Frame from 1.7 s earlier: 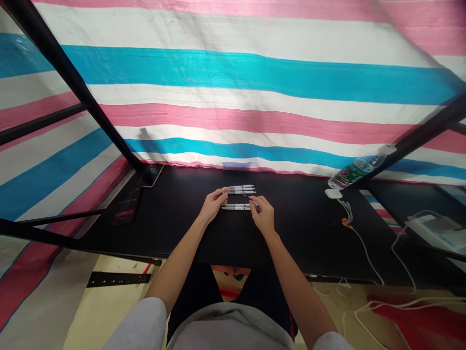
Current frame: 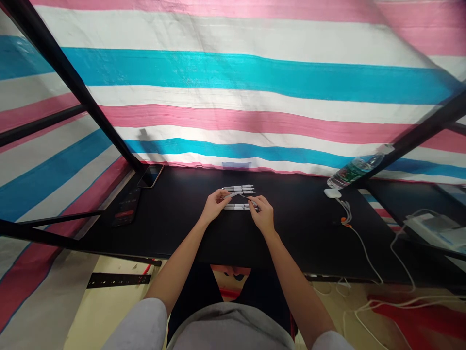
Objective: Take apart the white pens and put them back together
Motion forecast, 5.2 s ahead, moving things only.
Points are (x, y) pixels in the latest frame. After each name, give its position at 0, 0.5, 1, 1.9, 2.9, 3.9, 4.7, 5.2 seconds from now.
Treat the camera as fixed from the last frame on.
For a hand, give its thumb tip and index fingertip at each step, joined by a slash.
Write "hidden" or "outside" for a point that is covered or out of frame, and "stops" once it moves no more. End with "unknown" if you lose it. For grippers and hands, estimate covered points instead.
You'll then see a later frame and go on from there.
white pen: (231, 195) (233, 197) (233, 199) (239, 201) (243, 196) stops
right hand: (251, 201)/(246, 198) (249, 202)/(243, 200) (246, 204)/(241, 201) (247, 202)/(246, 198) (258, 195)/(257, 197) stops

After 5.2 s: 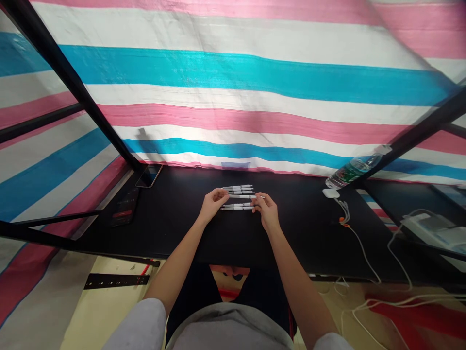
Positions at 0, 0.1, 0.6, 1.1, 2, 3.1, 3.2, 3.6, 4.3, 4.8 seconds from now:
white pen: (241, 196) (241, 196) (242, 196) (245, 196) (262, 204) (266, 208) (265, 205) (246, 197) (241, 200) (240, 203)
left hand: (229, 196)/(228, 194) (228, 194)/(228, 194) (229, 195)/(229, 195) (230, 196)/(230, 198) (227, 193)/(230, 199) (228, 194)/(230, 200) (228, 194)/(230, 200) (232, 198)/(233, 194) (228, 199)/(230, 199) (234, 211)/(237, 203)
right hand: (257, 195)/(256, 196) (257, 195)/(256, 196) (257, 195)/(257, 196) (259, 194)/(258, 193) (282, 195)/(279, 204) (280, 190)/(273, 191) (280, 190)/(272, 191) (262, 193)/(258, 195) (254, 201)/(251, 197) (245, 206)/(244, 201)

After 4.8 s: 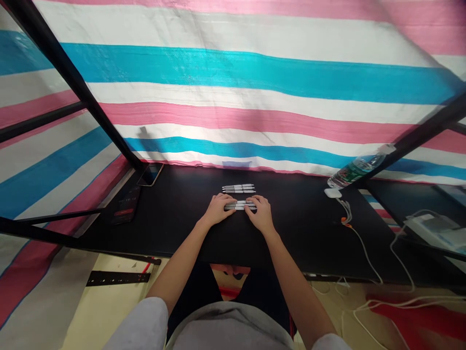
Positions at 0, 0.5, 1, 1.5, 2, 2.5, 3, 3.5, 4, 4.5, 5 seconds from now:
left hand: (235, 210)/(238, 202) (236, 206)/(236, 200) (227, 194)/(227, 184) (229, 191)/(231, 185) (222, 187)/(223, 185) (227, 190)/(225, 190) (229, 193)/(230, 193) (233, 192)/(234, 192) (229, 188)/(230, 191) (230, 188)/(231, 191) (230, 188)/(228, 197)
right hand: (246, 205)/(246, 201) (253, 201)/(250, 199) (254, 189)/(252, 182) (254, 191)/(250, 186) (260, 191)/(257, 188) (258, 192)/(255, 191) (256, 193)/(254, 192) (260, 189)/(259, 189) (256, 189)/(254, 188) (256, 189)/(255, 190) (253, 192)/(248, 188)

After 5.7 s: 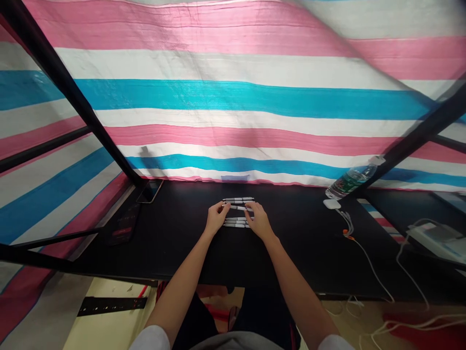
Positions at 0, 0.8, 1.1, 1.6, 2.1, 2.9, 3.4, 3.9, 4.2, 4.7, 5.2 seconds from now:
white pen: (238, 208) (228, 203) (217, 199) (228, 201) stops
white pen barrel section: hidden (250, 214) (254, 215) (253, 216) (247, 219) (268, 205) (266, 207) (265, 203) (264, 201) (247, 216) (249, 216)
left hand: (230, 203)/(228, 212) (228, 201)/(227, 206) (217, 198)/(218, 199) (224, 199)/(224, 200) (233, 205)/(233, 205) (224, 198)/(222, 200) (224, 199)/(223, 201) (225, 199)/(223, 201) (225, 199)/(224, 202) (235, 207)/(235, 208) (232, 204)/(232, 205)
right hand: (246, 210)/(242, 207) (247, 210)/(238, 205) (251, 209)/(242, 201) (249, 210)/(241, 200) (243, 213)/(236, 204) (271, 199)/(266, 198) (264, 203)/(266, 200) (262, 203)/(265, 202) (260, 204)/(261, 200) (242, 214)/(238, 209) (246, 213)/(239, 210)

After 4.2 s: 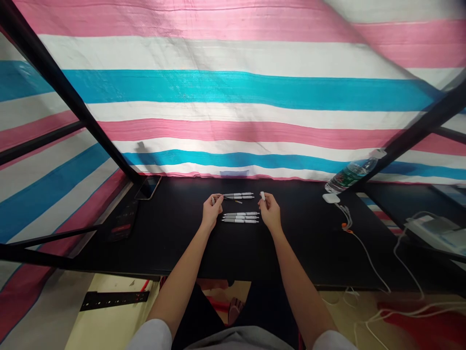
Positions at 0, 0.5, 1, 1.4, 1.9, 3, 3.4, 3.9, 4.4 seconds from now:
white pen barrel section: (263, 196) (247, 211) (248, 211) (249, 209) (249, 210) (253, 208) stops
thin pen refill: (236, 201) (237, 204) (238, 203) (240, 201) (240, 203) (244, 199) (245, 194) stops
left hand: (224, 195)/(223, 197) (234, 203)/(234, 204) (231, 200)/(231, 201) (225, 195)/(222, 199) (227, 196)/(228, 197) (225, 195)/(227, 202) (233, 203)/(234, 200) (227, 197)/(223, 204) (229, 200)/(228, 197)
right hand: (260, 199)/(260, 195) (241, 210)/(237, 205) (245, 209)/(238, 206) (246, 207)/(241, 206) (245, 208)/(240, 206) (249, 205)/(244, 202) (253, 203)/(248, 200) stops

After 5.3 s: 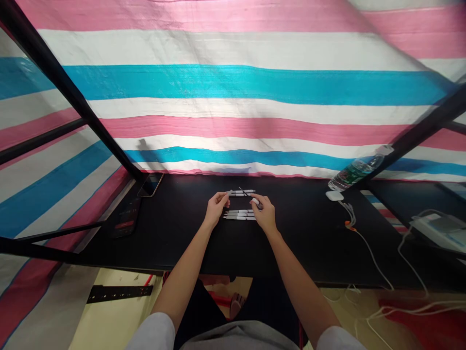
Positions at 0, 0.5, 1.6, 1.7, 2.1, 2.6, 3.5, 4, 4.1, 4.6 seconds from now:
white pen: (227, 194) (228, 195) (232, 199) (230, 196) (229, 195) (229, 195) (229, 199) (237, 202) (237, 202) (241, 200)
white pen barrel section: (257, 203) (254, 204) (254, 205) (258, 199) (265, 199) (261, 197) (249, 203) (246, 205) (246, 204) (249, 201)
right hand: (254, 201)/(250, 195) (250, 203)/(245, 201) (246, 203)/(247, 195) (250, 200)/(251, 193) (264, 192)/(260, 191) (258, 196)/(256, 195) (249, 203)/(244, 200) (246, 204)/(243, 204) (246, 204)/(243, 202) (253, 197)/(252, 200)

